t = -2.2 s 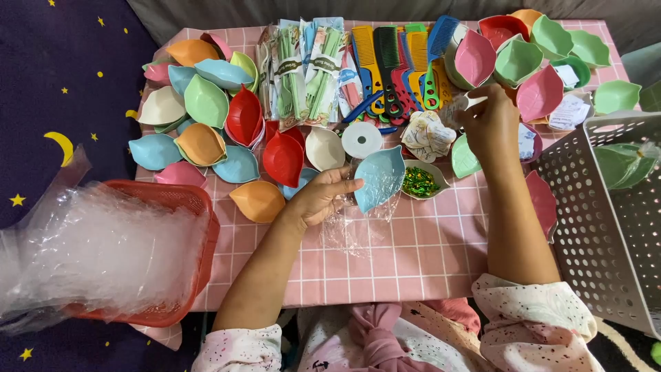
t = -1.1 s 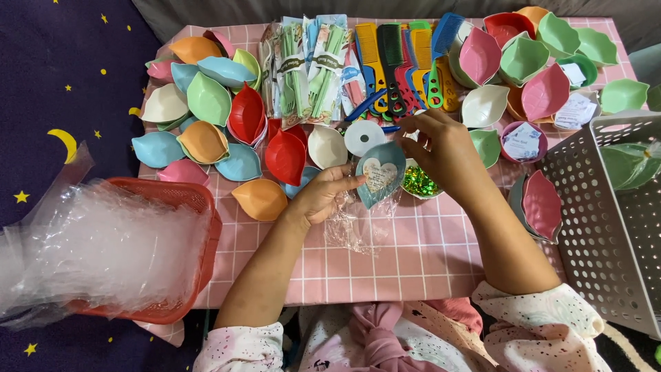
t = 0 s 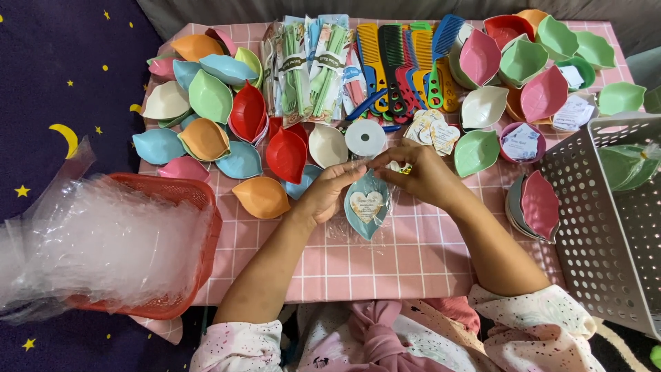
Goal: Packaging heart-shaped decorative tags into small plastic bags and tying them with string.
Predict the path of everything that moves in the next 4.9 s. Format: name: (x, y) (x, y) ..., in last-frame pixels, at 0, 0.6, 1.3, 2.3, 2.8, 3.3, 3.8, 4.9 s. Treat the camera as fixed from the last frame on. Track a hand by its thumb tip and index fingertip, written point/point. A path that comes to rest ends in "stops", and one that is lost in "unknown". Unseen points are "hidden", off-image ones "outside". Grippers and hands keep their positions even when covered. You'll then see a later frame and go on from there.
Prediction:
light blue leaf-shaped dish: (367, 205) (368, 196) (365, 197) (363, 202) (367, 207) (364, 213) (362, 216) (363, 219)
small clear plastic bag: (365, 207) (366, 191) (366, 190) (366, 194) (370, 200) (365, 205) (364, 208) (370, 210)
heart-shaped paper tag: (367, 206) (365, 199) (363, 200) (360, 207) (365, 211) (359, 217) (357, 221) (354, 224)
left hand: (362, 167)/(370, 162) (366, 174)/(372, 162) (349, 160)/(367, 158) (352, 165)/(356, 156) (356, 166)/(362, 163) (362, 170)/(362, 166) (364, 170)/(365, 165) (373, 180)/(377, 176)
right hand: (373, 176)/(367, 168) (379, 163)/(391, 141) (381, 164)/(380, 160) (380, 158)/(374, 152) (373, 176)/(373, 172) (374, 178)/(371, 175) (373, 182)/(371, 180) (381, 173)/(370, 168)

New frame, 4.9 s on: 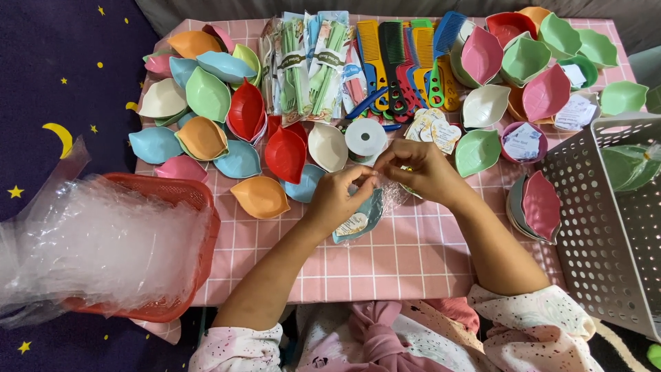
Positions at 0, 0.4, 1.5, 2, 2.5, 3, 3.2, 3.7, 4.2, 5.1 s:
light blue leaf-shaped dish: (362, 219) (364, 213) (371, 220) (371, 208) (370, 212) (377, 202) (392, 201) (387, 205) (393, 200) (386, 198)
small clear plastic bag: (370, 210) (367, 206) (373, 211) (375, 202) (373, 204) (377, 196) (389, 196) (385, 200) (390, 195) (385, 195)
heart-shaped paper tag: (353, 224) (360, 218) (369, 224) (370, 211) (368, 217) (378, 207) (395, 205) (390, 209) (398, 202) (389, 198)
right hand: (381, 173)/(370, 168) (379, 172)/(373, 175) (383, 181)/(380, 178) (380, 176)/(376, 174) (378, 176)/(373, 156) (374, 178)/(370, 177) (375, 179)/(371, 177) (375, 186)/(374, 186) (376, 175)/(376, 172) (374, 181)/(373, 176)

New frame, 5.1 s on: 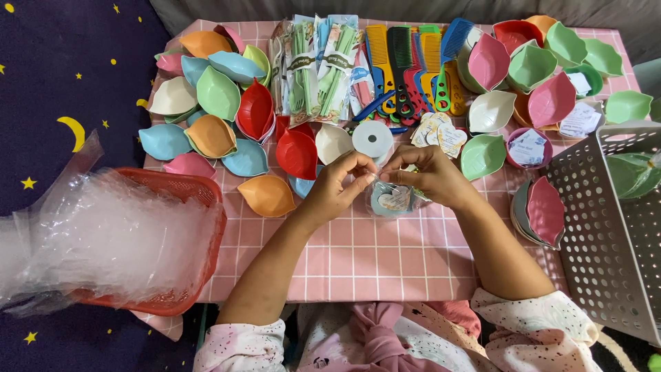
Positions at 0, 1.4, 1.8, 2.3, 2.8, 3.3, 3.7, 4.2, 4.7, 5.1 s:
light blue leaf-shaped dish: (391, 199) (379, 191) (377, 194) (380, 193) (373, 195) (364, 218) (362, 219) (376, 215) stops
small clear plastic bag: (390, 196) (380, 189) (377, 191) (380, 190) (373, 190) (366, 211) (364, 212) (376, 210) stops
heart-shaped paper tag: (395, 199) hidden hidden hidden (373, 198) (360, 225) (357, 226) (374, 223) (376, 220) (378, 217)
left hand: (372, 176)/(377, 170) (370, 164)/(370, 157) (368, 168)/(367, 159) (371, 171)/(371, 152) (365, 167)/(368, 164) (377, 180)/(385, 180) (383, 178)/(387, 184) (378, 182)/(381, 185) (372, 181)/(377, 183) (369, 180)/(375, 182)
right hand: (380, 182)/(379, 178) (366, 178)/(374, 170) (364, 177)/(372, 174) (367, 176)/(379, 177) (382, 170)/(380, 168) (386, 174)/(381, 179) (379, 177)/(377, 178) (398, 163)/(393, 156) (432, 177)/(434, 182) (424, 179)/(429, 181)

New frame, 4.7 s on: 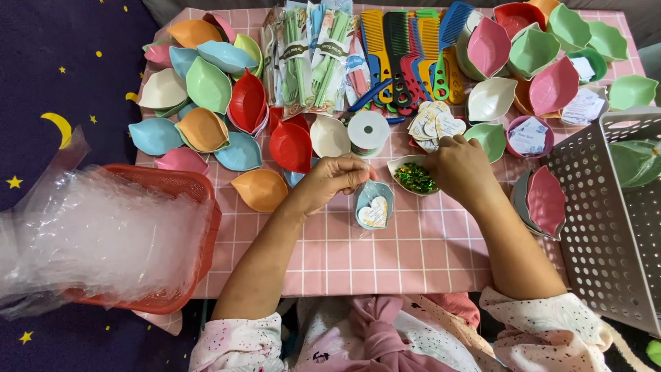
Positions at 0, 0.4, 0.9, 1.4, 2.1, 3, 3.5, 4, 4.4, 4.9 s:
light blue leaf-shaped dish: (374, 205) (374, 202) (376, 203) (387, 206) (385, 204) (380, 200) (383, 198) (388, 201) (382, 197) (377, 200)
small clear plastic bag: (373, 199) (374, 197) (376, 198) (385, 201) (384, 201) (379, 194) (382, 193) (387, 196) (381, 193) (377, 193)
heart-shaped paper tag: (373, 213) (375, 210) (378, 210) (391, 212) (387, 211) (381, 206) (386, 203) (393, 207) (386, 203) (377, 207)
shiny green-gold twist tie: hidden hidden (426, 166) (382, 183) (375, 181) (378, 170) stops
left hand: (368, 173)/(374, 175) (365, 172)/(372, 174) (365, 173)/(371, 176) (371, 178)/(375, 178) (376, 176)/(382, 171) (371, 166)/(378, 164) (375, 172)/(380, 166) (374, 178)/(382, 171) (371, 173)/(371, 159) (373, 166)/(369, 155)
right hand: (431, 167)/(432, 172) (423, 170)/(428, 172) (426, 172)/(430, 170) (388, 197)/(382, 178) (377, 189)/(382, 163) (387, 170)/(402, 148) (390, 168)/(402, 146) (386, 172)/(401, 145) (381, 176)/(401, 144) (376, 177)/(401, 149)

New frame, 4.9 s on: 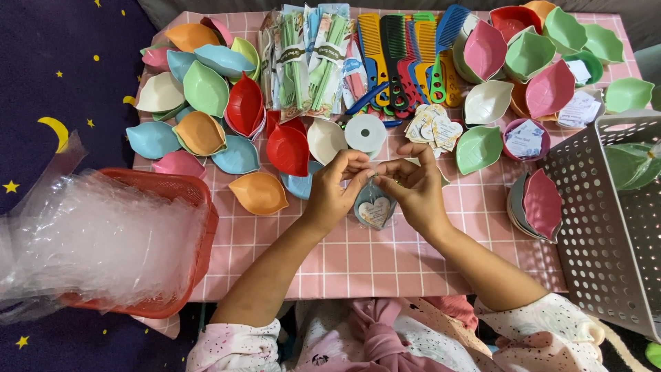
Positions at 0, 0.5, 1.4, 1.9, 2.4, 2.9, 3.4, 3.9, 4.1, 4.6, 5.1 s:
small clear plastic bag: (374, 197) (372, 194) (372, 204) (370, 210) (370, 202) (374, 194) (370, 193) (371, 193) (370, 193) (370, 192) (366, 198)
heart-shaped paper tag: (374, 211) (370, 207) (364, 216) (364, 223) (364, 213) (370, 204) (364, 204) (368, 204) (366, 205) (368, 203) (360, 211)
left hand: (370, 170)/(366, 159) (371, 168)/(375, 161) (378, 182)/(367, 161) (382, 188)/(378, 160) (380, 182)/(370, 157) (379, 184)/(375, 165) (369, 175)/(370, 167) (371, 170)/(370, 165) stops
right hand: (373, 181)/(398, 153) (379, 169)/(382, 167) (381, 174)/(386, 161) (380, 172)/(377, 175) (380, 167)/(377, 167) (384, 166)/(385, 165) (379, 171)/(379, 167) stops

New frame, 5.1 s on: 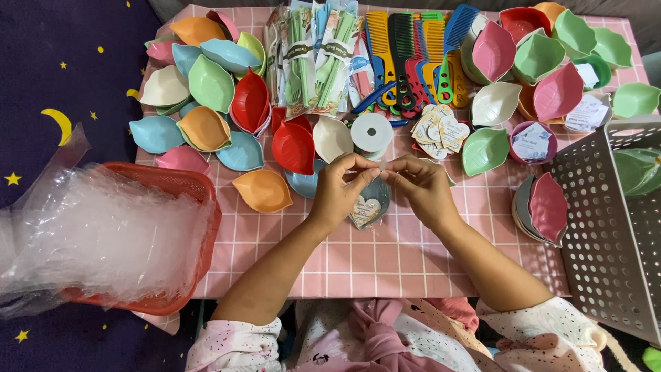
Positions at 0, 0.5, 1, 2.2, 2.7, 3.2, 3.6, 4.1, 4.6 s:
light blue leaf-shaped dish: (369, 204) (382, 203) (390, 202) (383, 201) (379, 201) (376, 203) (374, 192) stops
small clear plastic bag: (371, 197) (382, 196) (388, 195) (383, 198) (381, 196) (377, 201) (374, 189) stops
heart-shaped paper tag: (365, 211) (383, 210) (393, 208) (379, 206) (375, 208) (368, 218) (369, 213) (371, 206) (373, 200)
shiny green-gold twist tie: (381, 170) (381, 169) (381, 170) (393, 177) (395, 178) (384, 175) (392, 176) (391, 176) (383, 169)
left hand: (378, 170)/(377, 168) (378, 168)/(379, 163) (376, 167)/(380, 165) (388, 174)/(388, 168) (382, 171)/(384, 170) (387, 180)/(386, 175) (388, 180)/(384, 176) (389, 179)/(390, 174) (379, 172)/(377, 166)
right hand: (381, 173)/(381, 170) (381, 173)/(381, 169) (385, 168)/(385, 165) (392, 163)/(389, 167) (395, 163)/(393, 163) (383, 171)/(384, 170) (391, 167)/(391, 167) (393, 167)/(394, 163) (387, 170)/(388, 169)

